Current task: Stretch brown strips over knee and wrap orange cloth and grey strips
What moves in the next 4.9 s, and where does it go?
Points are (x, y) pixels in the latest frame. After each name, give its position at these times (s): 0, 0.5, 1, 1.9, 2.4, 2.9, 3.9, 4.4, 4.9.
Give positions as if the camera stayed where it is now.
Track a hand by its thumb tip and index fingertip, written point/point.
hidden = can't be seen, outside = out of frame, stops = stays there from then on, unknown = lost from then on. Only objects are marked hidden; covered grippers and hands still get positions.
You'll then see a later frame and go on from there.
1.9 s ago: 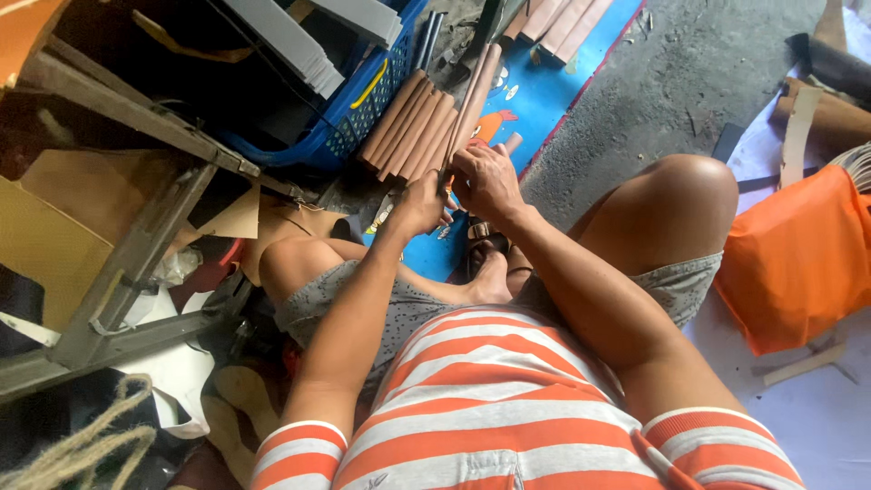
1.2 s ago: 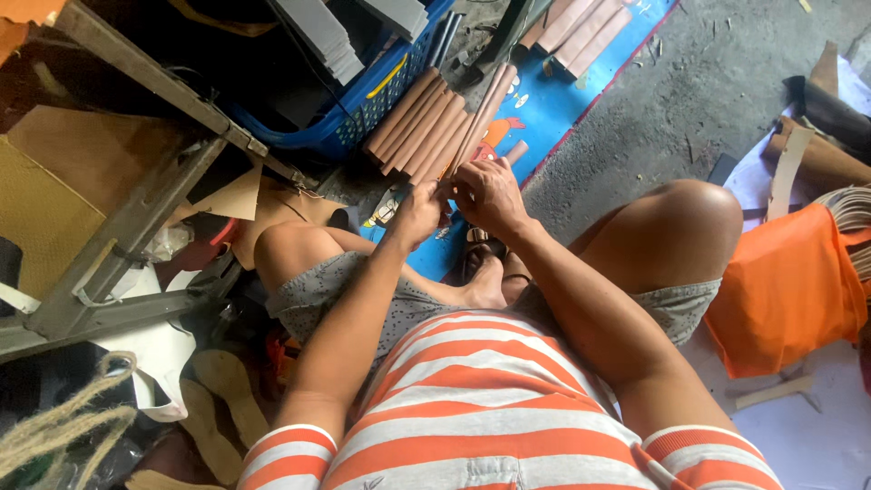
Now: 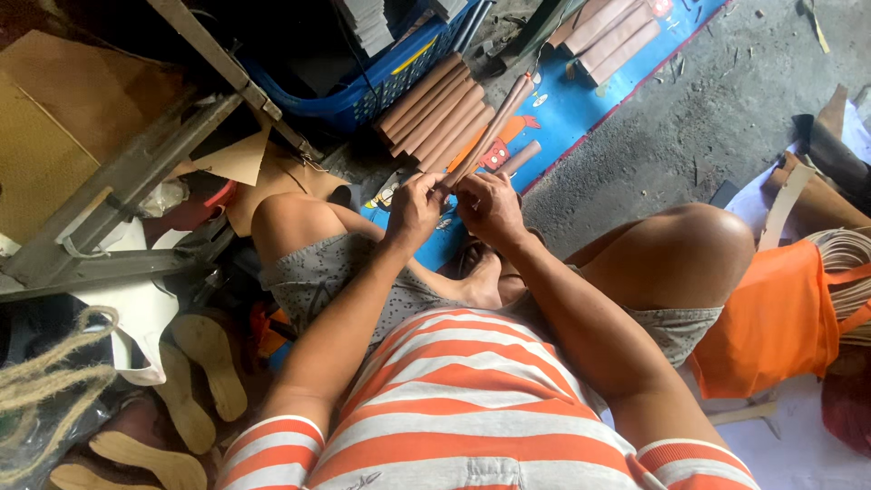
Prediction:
brown leather strip: (487, 135) (495, 132) (484, 133) (397, 200) (404, 177) (533, 180) (525, 196) (515, 199) (522, 200)
left hand: (448, 183)/(451, 180) (443, 189)/(449, 192) (450, 179)/(442, 187) (365, 241)/(355, 257) (310, 187)/(323, 173) (489, 178)/(470, 163) (452, 200)/(449, 206) (450, 199)/(448, 203) (448, 207)/(441, 208)
right hand: (459, 200)/(459, 198) (440, 177)/(456, 182) (441, 167)/(443, 176) (423, 145)/(429, 162) (476, 166)/(449, 152) (593, 178)/(615, 171) (575, 197)/(605, 192) (571, 196)/(594, 186) (579, 204)/(590, 198)

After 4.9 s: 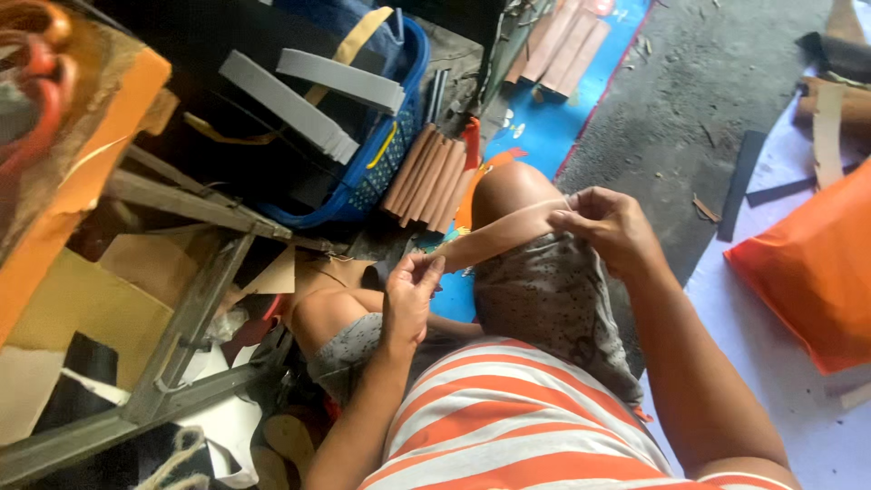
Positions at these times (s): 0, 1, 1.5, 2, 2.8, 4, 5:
brown leather strip: (501, 234) (505, 217) (510, 203) (512, 210) (508, 214) (516, 209) (512, 204)
left hand: (441, 261)/(436, 264) (427, 235)/(425, 238) (443, 222)/(437, 231) (428, 225)/(413, 229) (449, 210)/(448, 224) (431, 216)/(418, 234) (445, 224)/(426, 224)
right hand: (550, 221)/(561, 212) (580, 189)/(591, 189) (568, 209)/(578, 200) (600, 197)/(610, 198) (573, 190)/(579, 193) (600, 183)/(609, 188) (576, 209)/(608, 191)

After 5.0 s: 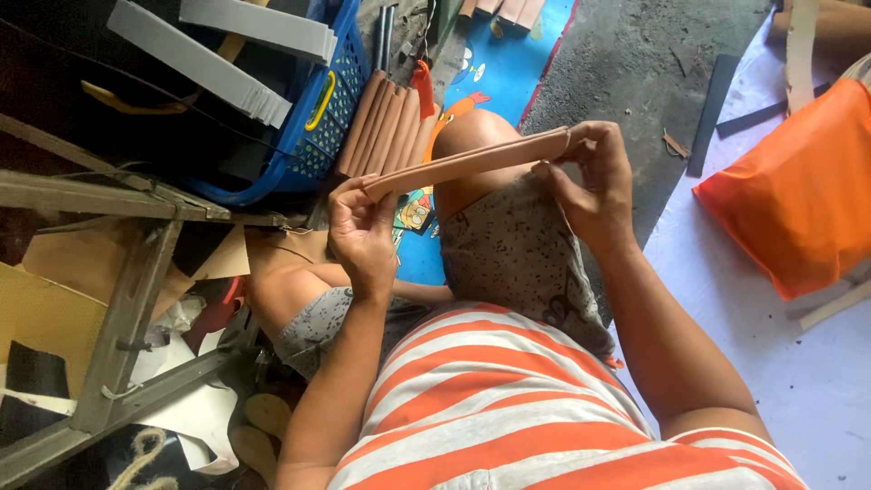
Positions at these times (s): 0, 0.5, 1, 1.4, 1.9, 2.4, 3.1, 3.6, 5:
brown leather strip: (467, 163) (464, 169) (467, 172) (468, 174) (403, 199) (411, 195) (447, 200) (438, 178) (436, 209)
left hand: (395, 191)/(374, 193) (384, 194)/(379, 199) (359, 186)/(358, 200) (408, 176)/(411, 181) (330, 154)/(300, 137) (401, 169)/(407, 174) (413, 193)/(458, 196) (426, 182)/(410, 160) (395, 123)/(394, 130)
right hand: (537, 163)/(570, 140) (540, 151)/(561, 155) (558, 146)/(569, 153) (527, 154)/(540, 162) (425, 224)/(442, 239) (420, 220)/(449, 238) (462, 159)/(472, 141) (462, 171)/(466, 172) (409, 180)/(422, 202)

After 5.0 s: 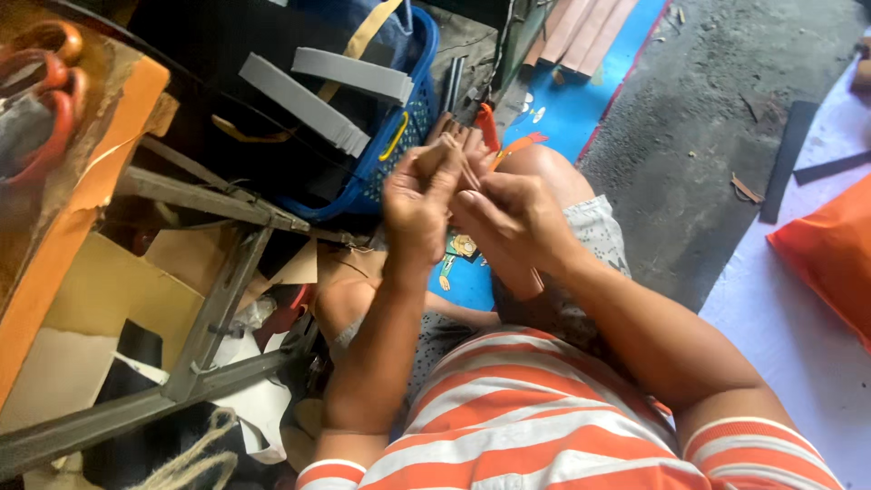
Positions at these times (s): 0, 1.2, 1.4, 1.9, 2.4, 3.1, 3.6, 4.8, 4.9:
brown leather strip: (490, 225) (552, 180) (527, 193) (535, 182) (536, 181) (536, 195) (532, 191) (550, 198) (553, 132)
left hand: (460, 147)/(459, 153) (501, 227)/(474, 209) (499, 226)/(492, 230) (488, 201)/(485, 207) (489, 200)/(487, 210) (471, 211)/(469, 221) (456, 194)/(440, 189) (471, 167)/(471, 170) (450, 137)/(453, 126)
right hand: (468, 199)/(478, 220) (490, 228)/(488, 174) (553, 163)/(560, 132) (584, 175)/(597, 169) (586, 183)/(596, 185) (599, 181)/(608, 188) (607, 174)/(605, 173) (644, 221)/(635, 216) (637, 161)/(629, 169)

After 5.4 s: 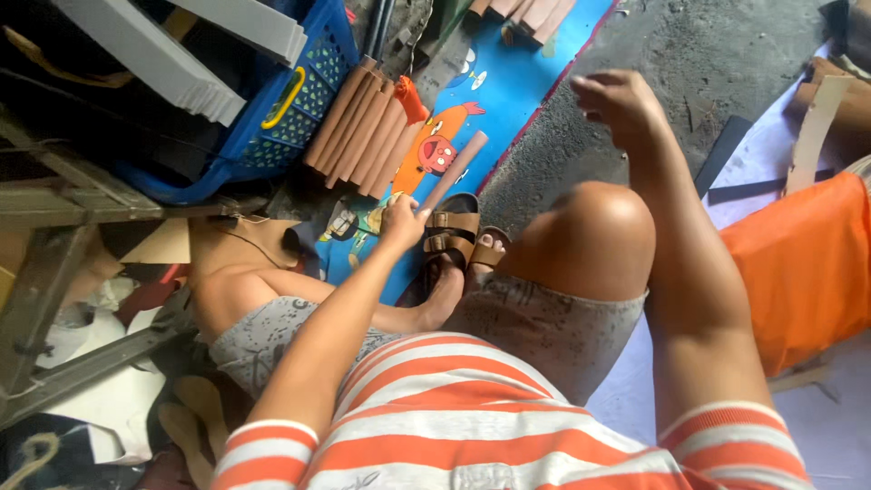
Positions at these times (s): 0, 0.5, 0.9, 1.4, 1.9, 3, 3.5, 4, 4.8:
brown leather strip: (452, 174) (533, 118) outside (418, 155) (427, 121) (390, 161) (449, 77) outside outside
orange cloth: (410, 99) (410, 99) (410, 99) (403, 81) (403, 87) (424, 54) (413, 59) (403, 63) (403, 63)
left hand: (427, 210)/(416, 206) (499, 170)/(507, 161) (424, 111)/(362, 62) (425, 90)/(411, 80) (378, 127)/(388, 40) (433, 61)/(426, 71) (461, 115)/(440, 127) outside/(435, 12) (439, 199)/(414, 200)
right hand: (573, 79)/(572, 82) (538, 135)/(524, 137) outside (405, 141)/(409, 140) (407, 98)/(415, 112) (370, 124)/(366, 133) (425, 22)/(417, 45) outside/(406, 37) (444, 2)/(412, 24)

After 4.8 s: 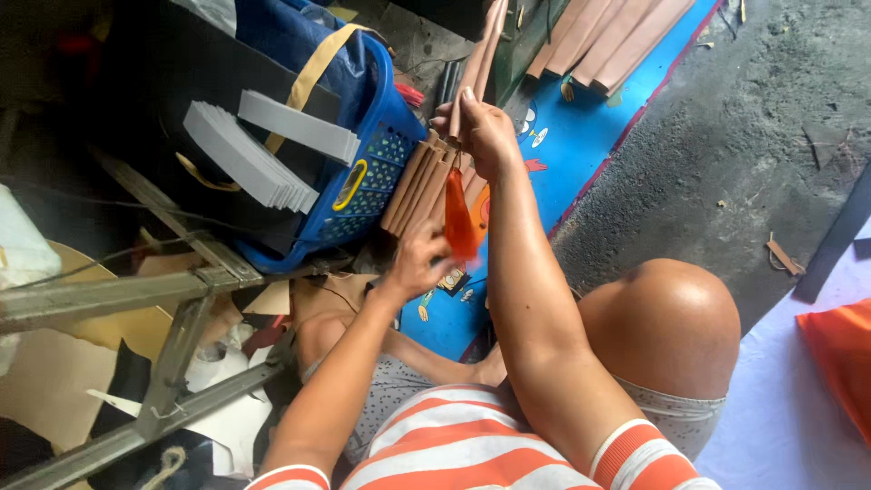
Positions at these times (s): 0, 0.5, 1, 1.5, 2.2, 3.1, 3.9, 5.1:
brown leather strip: (478, 68) (476, 76) (499, 64) stops
orange cloth: (460, 218) (464, 188) (482, 172) (494, 176) (473, 194) (472, 190) (469, 186) (484, 177)
grey strip: hidden hidden (291, 117) (432, 102) hidden hidden hidden hidden
left hand: (465, 260)/(448, 259) (454, 185)/(458, 180) (460, 150)/(452, 140) (494, 155)/(495, 147) (487, 161)/(485, 143) (475, 151)/(485, 150) (490, 141)/(484, 147) (489, 138)/(486, 134)
right hand: (465, 87)/(442, 107) (462, 105)/(459, 126) (355, 138)/(349, 122) (498, 76)/(476, 46) (466, 152)/(463, 165) (482, 155)/(496, 164) (468, 180)/(478, 181) (471, 201)/(486, 204)

